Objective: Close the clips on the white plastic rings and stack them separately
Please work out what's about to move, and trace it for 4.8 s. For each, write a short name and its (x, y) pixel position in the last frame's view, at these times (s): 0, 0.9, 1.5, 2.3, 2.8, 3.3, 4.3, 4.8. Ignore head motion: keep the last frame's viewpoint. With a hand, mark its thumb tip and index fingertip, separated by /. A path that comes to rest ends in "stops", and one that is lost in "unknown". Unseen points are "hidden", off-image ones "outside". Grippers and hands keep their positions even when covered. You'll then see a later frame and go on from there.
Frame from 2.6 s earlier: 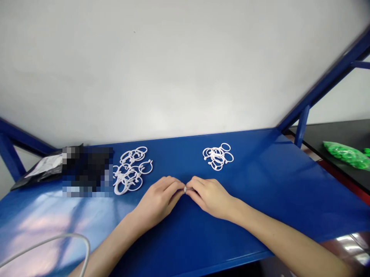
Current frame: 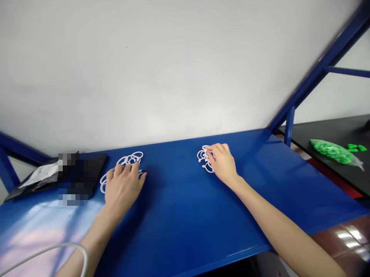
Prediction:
white plastic ring: hidden (178, 186) (180, 193) (211, 152) hidden hidden hidden hidden
white plastic ring: hidden hidden hidden hidden (140, 158) (172, 178) (157, 168) (175, 177)
left hand: (144, 172)/(139, 166) (176, 187)/(176, 187) (177, 194)/(178, 198) (139, 165)/(140, 160) (140, 161)/(140, 157) (170, 178)/(168, 180) (162, 171)/(161, 176) (174, 181)/(175, 183)
right hand: (206, 152)/(203, 150) (181, 188)/(180, 188) (182, 193)/(182, 197) (209, 154)/(209, 151) (185, 183)/(184, 179) (177, 195)/(178, 176) (187, 181)/(175, 171) (183, 187)/(179, 182)

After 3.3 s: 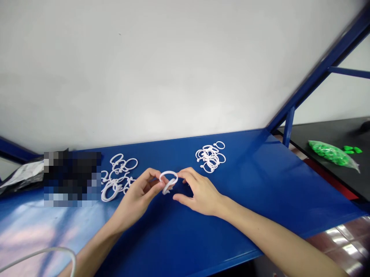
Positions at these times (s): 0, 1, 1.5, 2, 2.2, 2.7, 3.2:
white plastic ring: (168, 178) (152, 169) (171, 178) (176, 184) (176, 185) (177, 194) (188, 169)
left hand: (166, 180)/(163, 181) (157, 172)/(156, 177) (170, 182)/(171, 184) (172, 188)/(173, 187) (173, 188)/(174, 187) (175, 195)/(177, 198) (174, 190)/(177, 178)
right hand: (173, 197)/(174, 177) (184, 182)/(171, 171) (179, 189)/(175, 184) (179, 188)/(176, 178) (178, 186)/(175, 186) (179, 193)/(175, 197) (187, 173)/(187, 175)

